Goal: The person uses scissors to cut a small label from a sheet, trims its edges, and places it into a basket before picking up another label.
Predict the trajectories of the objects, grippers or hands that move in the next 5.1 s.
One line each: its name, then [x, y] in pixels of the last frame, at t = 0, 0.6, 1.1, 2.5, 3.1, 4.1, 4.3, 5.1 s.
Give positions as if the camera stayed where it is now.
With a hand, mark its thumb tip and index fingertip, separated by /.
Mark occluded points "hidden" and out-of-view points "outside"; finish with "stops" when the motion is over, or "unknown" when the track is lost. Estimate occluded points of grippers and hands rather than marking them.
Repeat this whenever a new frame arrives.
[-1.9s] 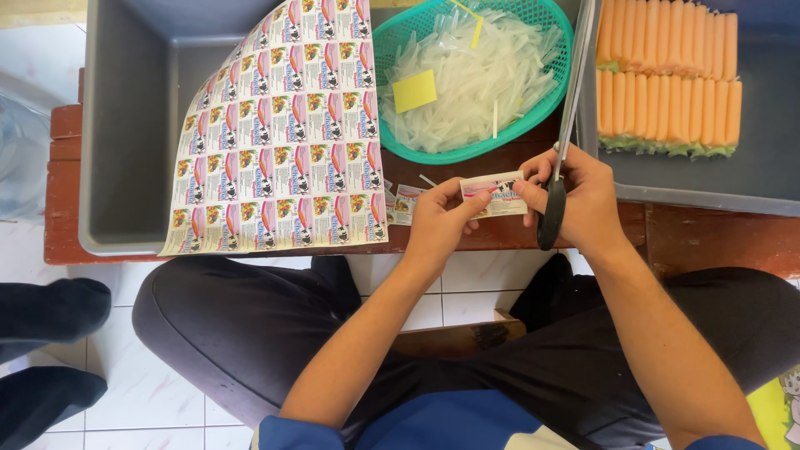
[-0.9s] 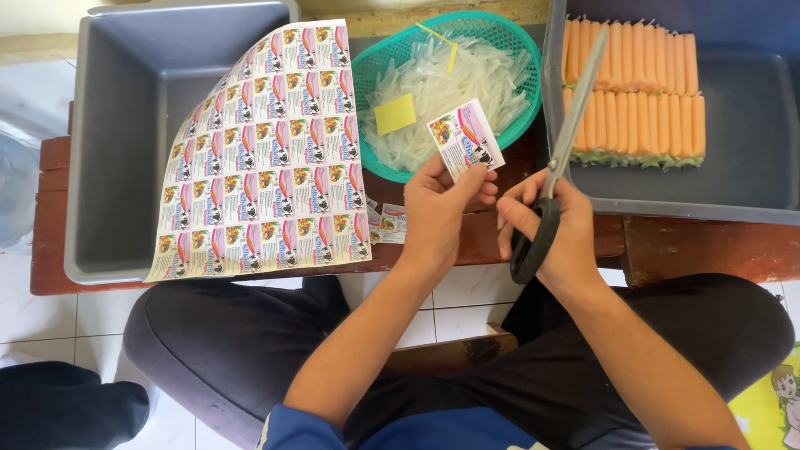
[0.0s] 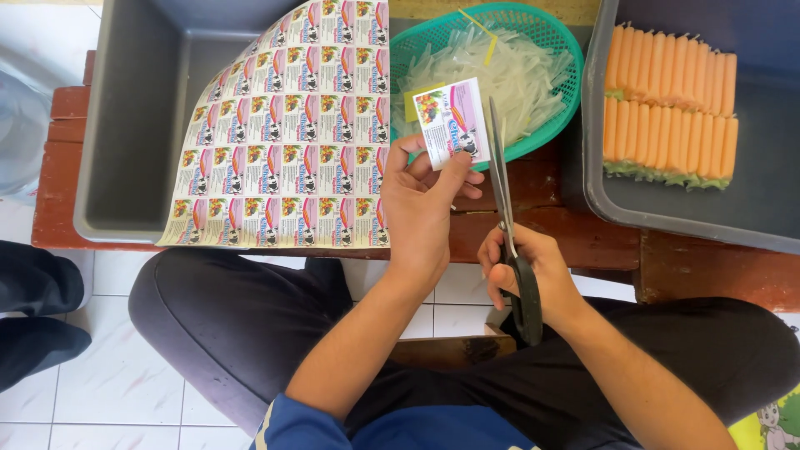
printed yogurt label: [452, 124] [459, 136] [466, 144] [473, 149] stops
left hand: [465, 157]/[441, 141] [474, 171]/[449, 150] [480, 178]/[454, 154] [485, 181]/[461, 156] [482, 180]/[464, 157] [496, 183]/[469, 156] stops
right hand: [492, 270]/[496, 262] [498, 291]/[496, 272] [510, 297]/[501, 272] [518, 297]/[505, 275] [509, 292]/[504, 274] [508, 292]/[505, 276] stops

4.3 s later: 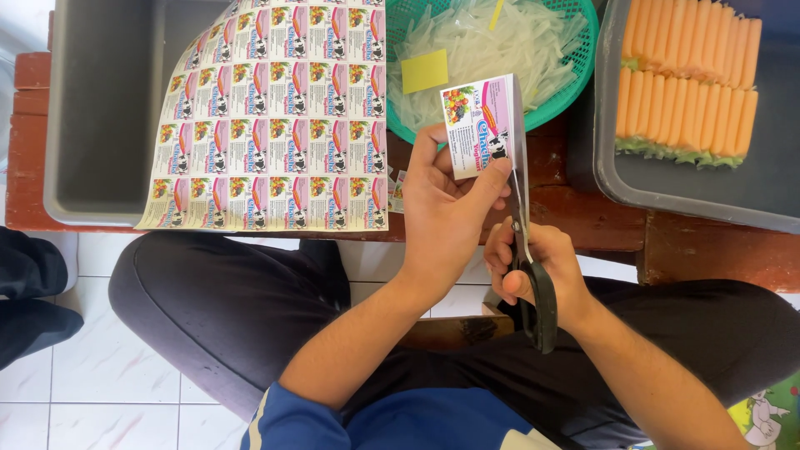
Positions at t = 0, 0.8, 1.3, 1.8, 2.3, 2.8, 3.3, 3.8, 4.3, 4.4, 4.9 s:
right hand: [515, 284]/[511, 264] [514, 285]/[510, 267] [513, 284]/[510, 268] [512, 285]/[511, 269] [510, 282]/[511, 269] [506, 279]/[514, 272] [504, 279]/[515, 273] [499, 277]/[512, 274] stops

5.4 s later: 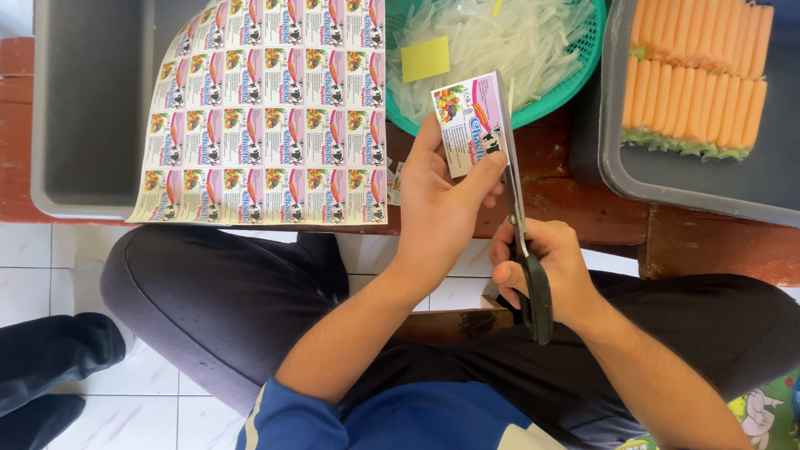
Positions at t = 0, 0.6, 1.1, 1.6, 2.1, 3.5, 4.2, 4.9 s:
printed yogurt label: [470, 122] [470, 123] [469, 123] [467, 124] [465, 125] [471, 129] [478, 136] [480, 140]
left hand: [502, 154]/[483, 127] [502, 155]/[487, 132] [499, 155]/[485, 132] [487, 136]/[482, 128] [484, 135]/[482, 127] [490, 137]/[486, 129] [496, 143]/[491, 136] [497, 147]/[495, 138]
right hand: [498, 271]/[504, 267] [496, 271]/[505, 265] [492, 266]/[508, 264] [491, 267]/[507, 266] [490, 267]/[509, 266] [494, 262]/[507, 266] [496, 256]/[506, 261] [495, 253]/[504, 258]

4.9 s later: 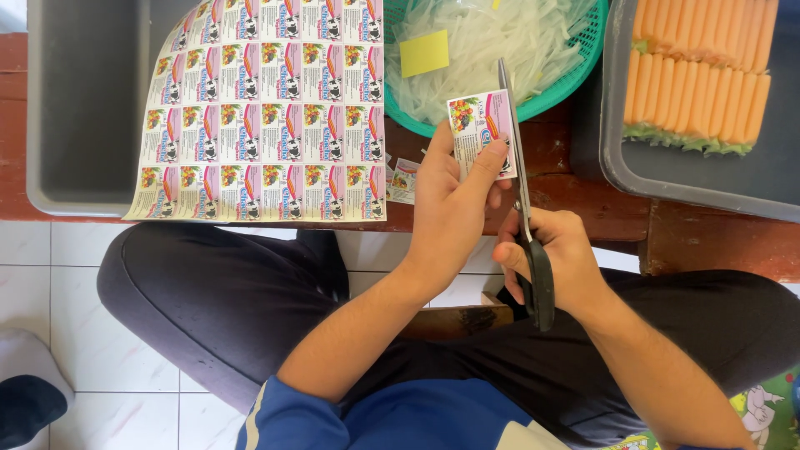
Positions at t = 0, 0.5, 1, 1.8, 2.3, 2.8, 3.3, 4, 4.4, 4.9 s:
black-handled scissors: [524, 206] [532, 196] [532, 167] [518, 142] [483, 173] [458, 174] stops
printed yogurt label: [482, 136] [478, 136] [452, 127] [460, 125] [424, 181] [434, 187] [410, 174] [396, 171] stops
printed label with yellow backing: [424, 53] [424, 53] [424, 53] [424, 53] [424, 53] [424, 53] [424, 53] [424, 53] [414, 37] [424, 18]
left hand: [499, 143]/[498, 134] [493, 143]/[491, 135] [462, 134]/[462, 120] [451, 129]/[462, 127] [423, 179]/[423, 176] [429, 198]/[440, 204] [405, 184]/[416, 182] [448, 184]/[452, 161] [471, 134]/[462, 109] [464, 123]/[464, 115]
right hand: [498, 251]/[507, 256] [496, 241]/[509, 240] [493, 216]/[505, 186] [485, 179]/[499, 148] [495, 194]/[493, 163] [481, 189]/[474, 165] [432, 176]/[430, 157] [447, 107]/[450, 100] [444, 45]/[423, 16] [442, 30]/[441, 23]

